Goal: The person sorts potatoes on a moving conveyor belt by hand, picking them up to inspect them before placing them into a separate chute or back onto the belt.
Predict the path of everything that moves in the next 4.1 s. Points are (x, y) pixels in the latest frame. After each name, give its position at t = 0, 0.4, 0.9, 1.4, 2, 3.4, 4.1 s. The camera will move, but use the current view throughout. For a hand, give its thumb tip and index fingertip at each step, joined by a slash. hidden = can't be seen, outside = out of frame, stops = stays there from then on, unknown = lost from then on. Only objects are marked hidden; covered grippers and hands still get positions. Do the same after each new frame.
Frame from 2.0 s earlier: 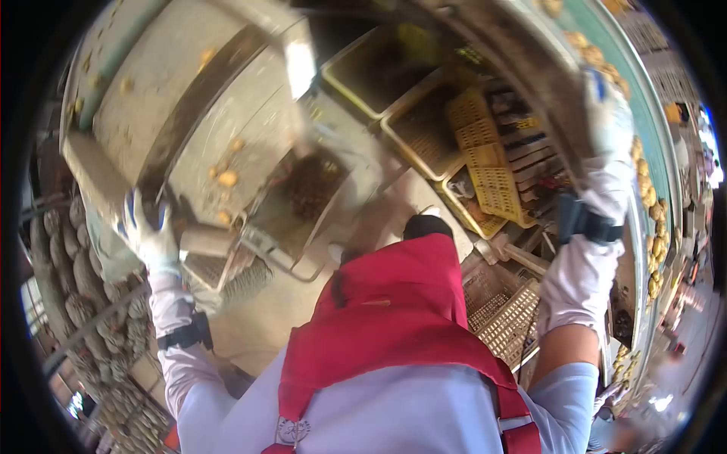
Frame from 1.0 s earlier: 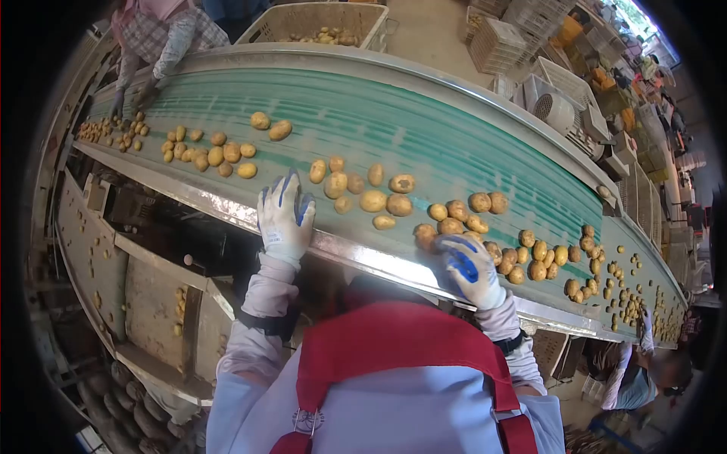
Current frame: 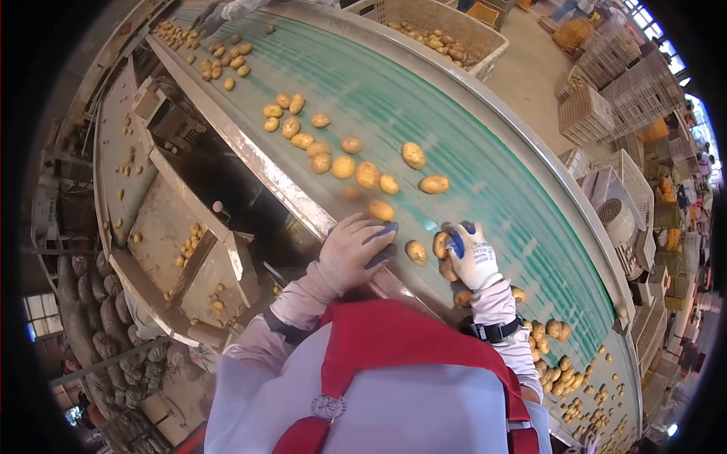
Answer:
pair of yellow-brown potatoes: hidden hidden (454, 229) (437, 228) (322, 235) hidden hidden
small yellow potato: (273, 111) (273, 111) (278, 138) (376, 168) hidden hidden hidden
left hand: (389, 254)/(395, 232) (359, 244)/(365, 221) (274, 139)/(275, 126) (358, 170)/(377, 158) (330, 213)/(368, 196) (323, 154)/(319, 118) (238, 220)/(263, 206)
right hand: (448, 248)/(452, 225) (408, 201)/(407, 185) (472, 211)/(446, 196) (457, 205)/(425, 194) (354, 272)/(327, 231) (403, 237)/(395, 211) (366, 242)/(354, 206)

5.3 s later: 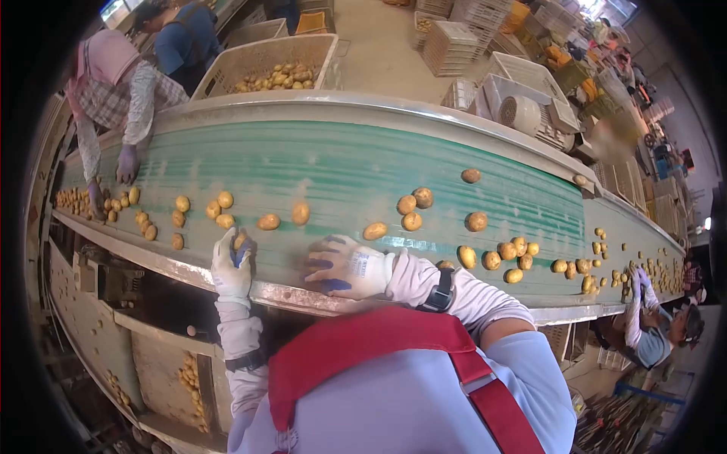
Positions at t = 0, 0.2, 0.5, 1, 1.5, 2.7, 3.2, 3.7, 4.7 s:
handful of small potatoes: (240, 241) (227, 238) (204, 234) (248, 223) (229, 233) (212, 237) (188, 249) (157, 257) (135, 309)
left hand: (243, 252)/(232, 229) (233, 251)/(221, 227) (206, 243)/(197, 222) (234, 207)/(254, 193) (234, 240)/(225, 218) (220, 235)/(209, 221) (187, 238)/(187, 226) (142, 250)/(154, 235) (131, 306)/(135, 293)
right hand: (328, 293)/(310, 279) (345, 293)/(331, 278) (349, 282)/(345, 259) (323, 271)/(315, 244) (337, 272)/(327, 248) (313, 281)/(292, 257) (343, 259)/(327, 238) (225, 238)/(222, 221) (133, 275)/(124, 264)

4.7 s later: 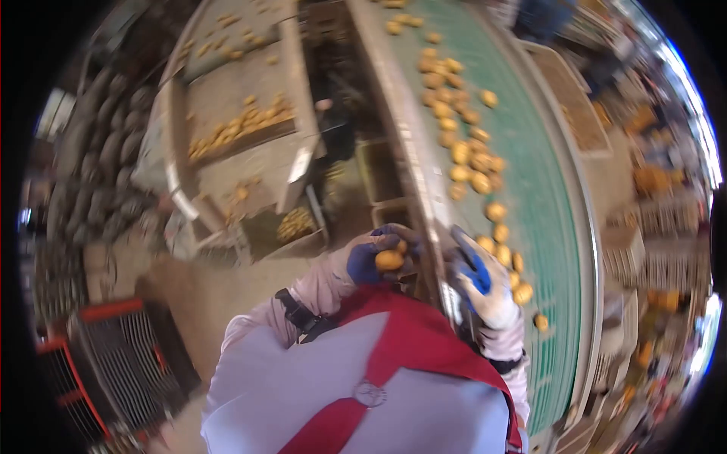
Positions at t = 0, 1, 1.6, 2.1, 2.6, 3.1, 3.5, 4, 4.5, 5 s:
handful of brown potatoes: hidden hidden hidden (494, 115) (460, 81) (464, 61) (381, 32) (224, 174) hidden hidden
left hand: (393, 253)/(409, 240) (437, 117)/(446, 96) (421, 104)/(435, 92) (428, 85)/(450, 78) (415, 38)/(424, 28) (402, 34)/(414, 37) (375, 28)/(397, 34) (234, 168)/(242, 168) (345, 16)/(351, 8) (368, 22)/(375, 19)
right hand: (459, 278)/(460, 239) (466, 198)/(466, 171) (464, 132)/(462, 118) (490, 113)/(493, 111) (475, 74)/(456, 80) (464, 49)/(453, 55) (399, 31)/(397, 13) (400, 118)/(399, 100) (382, 110)/(383, 93) (418, 93)/(423, 81)

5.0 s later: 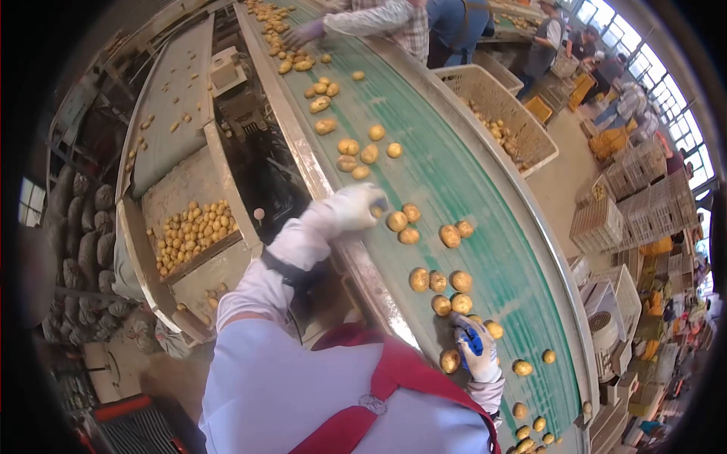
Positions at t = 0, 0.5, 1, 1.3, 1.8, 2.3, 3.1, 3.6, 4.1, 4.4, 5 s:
pair of yellow potatoes: (376, 210) (391, 251) (412, 312) (305, 362) hidden hidden hidden hidden hidden hidden hidden
handful of yellow potatoes: hidden hidden hidden hidden hidden hidden hidden (492, 353) (455, 339) (383, 312) (395, 321)
orange-brown potato: hidden hidden hidden hidden hidden hidden hidden hidden hidden (418, 257) (448, 330)
left hand: (370, 208)/(375, 196) (388, 214)/(393, 205) (406, 308)/(427, 283) (302, 361)/(308, 341) (309, 335)/(314, 319) (420, 307)/(437, 275) (407, 274)/(413, 258) (380, 207)/(382, 204) (417, 297)/(431, 283) (377, 300)/(396, 287) (388, 210)/(378, 195)
right hand: (457, 341)/(458, 319) (453, 342)/(454, 318) (452, 388)/(448, 366) (448, 395)/(441, 375) (444, 384)/(439, 364) (466, 373)/(466, 352) (444, 297)/(438, 283) (506, 342)/(489, 325) (463, 344)/(452, 313) (432, 260)/(432, 232) (453, 323)/(451, 307)

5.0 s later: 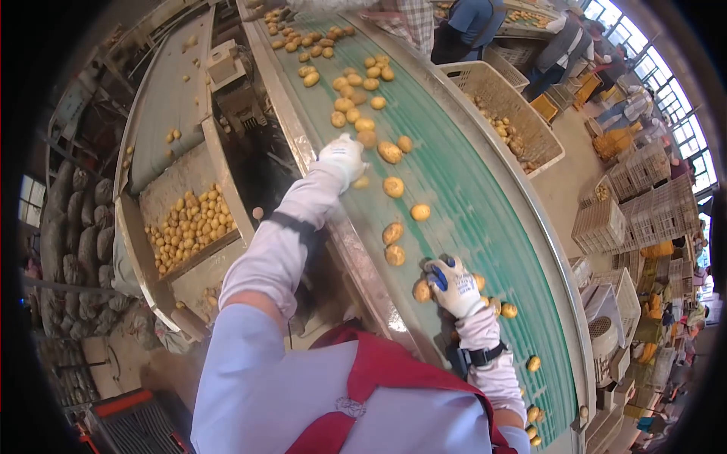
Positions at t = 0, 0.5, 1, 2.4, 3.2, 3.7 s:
handful of yellow potatoes: (357, 259) (365, 264) (259, 339) hidden hidden hidden
orange-brown potato: (424, 291) (463, 289) hidden hidden hidden hidden
left hand: (366, 169)/(359, 156) (352, 251)/(382, 240) (247, 335)/(257, 330) (347, 206)/(356, 184) (357, 195)/(367, 175) (382, 144)/(390, 131)
right hand: (429, 283)/(427, 266) (453, 308)/(459, 277) (359, 341)/(340, 309) (401, 257)/(399, 229) (423, 247)/(421, 230) (451, 270)/(435, 261)

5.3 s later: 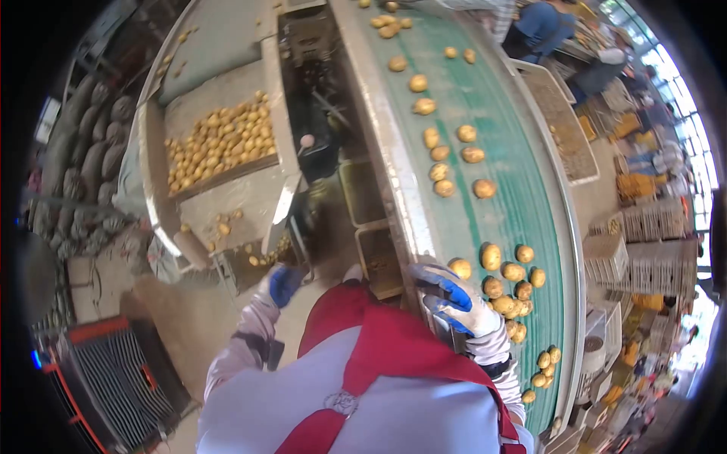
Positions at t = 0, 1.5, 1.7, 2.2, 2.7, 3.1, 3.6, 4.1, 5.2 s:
left hand: (284, 262)/(294, 260) (418, 92)/(422, 81) (402, 81)/(404, 71) (375, 48)/(377, 42) (368, 32)/(369, 27) (357, 18)/(358, 12) (380, 38)/(384, 28) (378, 29)/(383, 23) (351, 3)/outside
right hand: (430, 305)/(420, 271) (431, 169)/(425, 150) (419, 154)/(412, 144) (375, 113)/(361, 88) (361, 85)/(356, 66) (353, 65)/(345, 49) (362, 54)/(354, 46) (376, 49)/(375, 42) (378, 13)/(376, 13)

